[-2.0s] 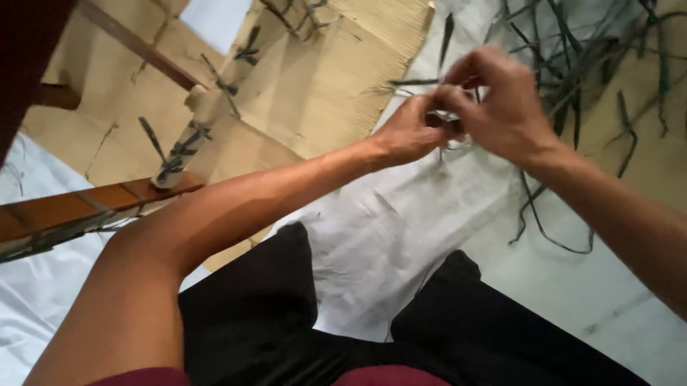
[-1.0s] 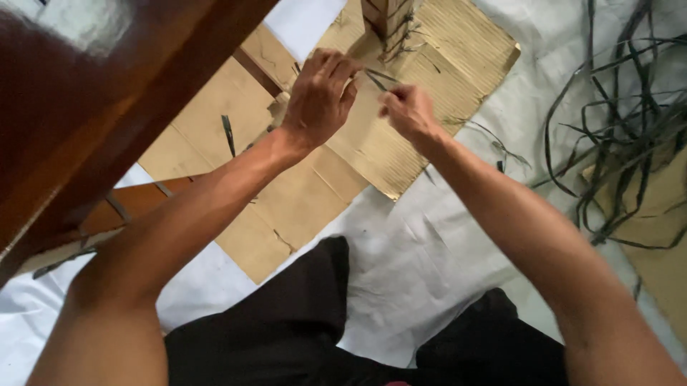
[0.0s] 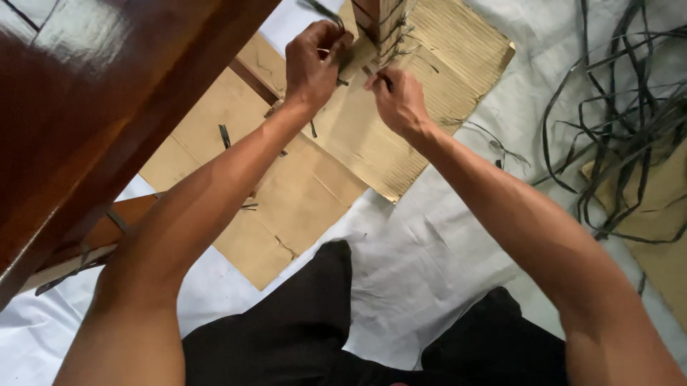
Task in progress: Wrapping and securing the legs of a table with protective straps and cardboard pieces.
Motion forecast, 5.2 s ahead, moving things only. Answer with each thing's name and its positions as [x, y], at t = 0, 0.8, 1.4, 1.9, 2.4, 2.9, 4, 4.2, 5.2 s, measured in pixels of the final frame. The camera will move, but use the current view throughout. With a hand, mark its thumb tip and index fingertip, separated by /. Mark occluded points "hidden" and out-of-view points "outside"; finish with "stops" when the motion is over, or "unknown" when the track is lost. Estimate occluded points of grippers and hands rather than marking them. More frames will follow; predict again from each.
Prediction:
short black plastic strap: [354, 64] [354, 48] [360, 65] [352, 70] [358, 56] [363, 64] [375, 58] [375, 60] [368, 61]
left hand: [348, 35]/[343, 40] [351, 68]/[353, 60] [353, 39]/[345, 52] [349, 48]/[352, 59] [349, 29]/[344, 41] [352, 33]/[350, 32] [379, 50]/[383, 43] [381, 52]/[385, 46] outside
right hand: [378, 79]/[370, 86] [347, 13]/[344, 21] [368, 97]/[364, 85] [368, 87]/[378, 71] [380, 84]/[374, 82] [376, 95]/[370, 97] [385, 74]/[385, 55] [378, 73]/[383, 49] [398, 90]/[393, 83]

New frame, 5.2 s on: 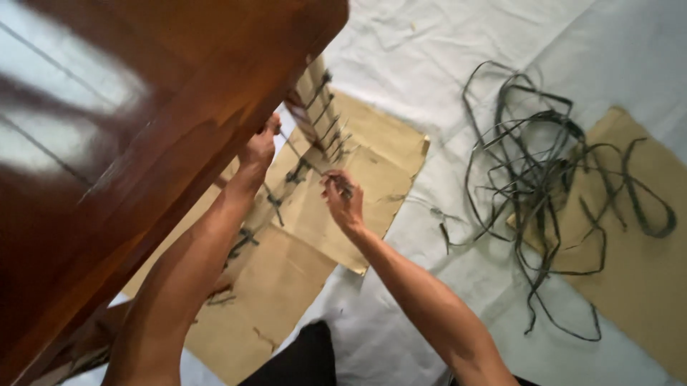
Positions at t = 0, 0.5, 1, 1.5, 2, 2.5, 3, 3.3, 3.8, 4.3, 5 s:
short black plastic strap: [303, 161] [316, 143] [323, 160] [325, 162] [323, 159] [325, 167] [317, 162] [308, 165] [318, 158] [316, 162] [313, 155]
left hand: [277, 116]/[276, 121] [296, 133]/[297, 129] [321, 165]/[327, 154] [320, 162]/[327, 157] [318, 158]/[316, 153] [324, 168]/[324, 163] [311, 164]/[309, 157] [298, 155]/[304, 149] [314, 158]/[305, 155] [313, 164]/[308, 163] [308, 140]/[308, 147]
right hand: [330, 179]/[325, 174] [330, 166]/[327, 160] [329, 169]/[328, 159] [324, 170]/[324, 154] [331, 163]/[325, 156] [318, 169]/[316, 159] [319, 161]/[313, 157] [318, 160]/[310, 158] [321, 165]/[324, 158] [319, 163]/[321, 157] [324, 160]/[324, 156]

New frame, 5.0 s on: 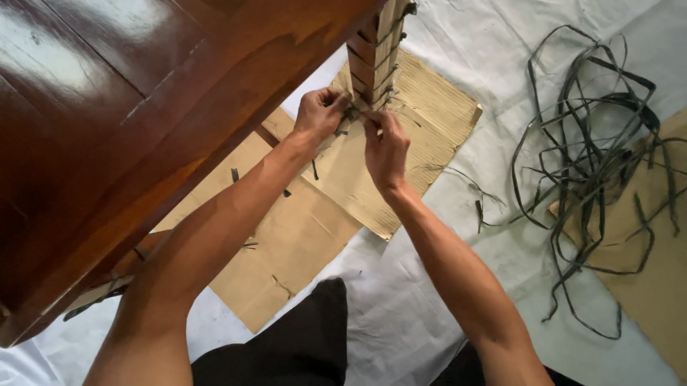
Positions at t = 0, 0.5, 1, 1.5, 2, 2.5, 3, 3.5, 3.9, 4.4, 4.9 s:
short black plastic strap: [354, 112] [347, 115] [348, 109] [343, 116] [356, 108] [356, 117] [360, 118] [360, 116] [361, 124] [359, 121] [357, 116]
left hand: [350, 94]/[349, 102] [333, 83]/[333, 87] [341, 98]/[337, 99] [343, 105]/[340, 102] [352, 107]/[349, 100] [347, 121]/[362, 113] [348, 120]/[360, 115] [353, 121]/[360, 112] [355, 121]/[354, 112] [355, 120]/[356, 114] [357, 118]/[356, 109]
right hand: [367, 120]/[367, 115] [368, 135]/[365, 136] [356, 137]/[362, 123] [353, 125]/[357, 113] [358, 133]/[354, 127] [353, 133]/[355, 127] [359, 127]/[362, 126] [360, 116]/[361, 130] [367, 132]/[374, 133] [367, 115]/[364, 118] [362, 117]/[360, 111]

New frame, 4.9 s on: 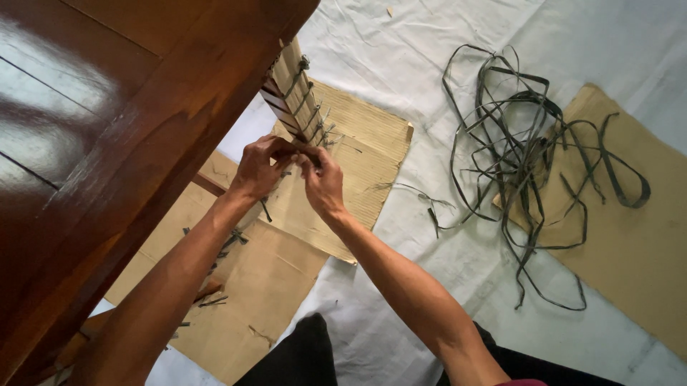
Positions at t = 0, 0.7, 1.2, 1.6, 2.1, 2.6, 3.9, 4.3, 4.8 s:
left hand: [296, 156]/[293, 148] [290, 152]/[285, 143] [290, 153]/[288, 147] [290, 153]/[286, 150] [288, 150]/[281, 145] [288, 152]/[288, 147] [276, 161]/[277, 149] [278, 159]/[277, 146] [288, 152]/[285, 148]
right hand: [300, 155]/[298, 149] [293, 161]/[298, 153] [298, 159]/[301, 159] [296, 160]/[295, 155] [295, 162]/[296, 157] [292, 168]/[292, 160] [288, 157]/[291, 149] [287, 156]/[287, 148] [306, 151]/[303, 148]

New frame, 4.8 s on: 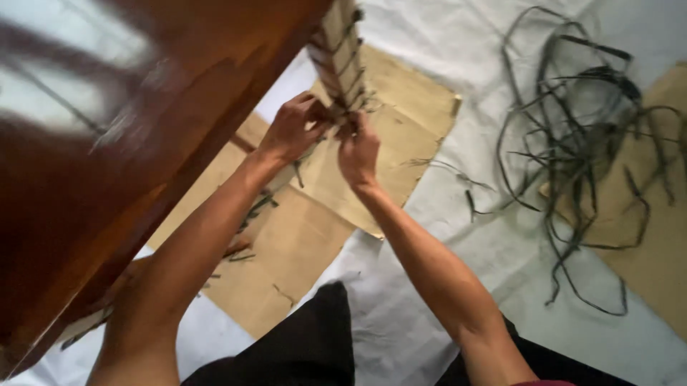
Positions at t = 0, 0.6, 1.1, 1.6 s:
right hand: [346, 123]/[343, 120] [337, 115]/[340, 119] [331, 124]/[333, 118] [338, 117]/[335, 121]

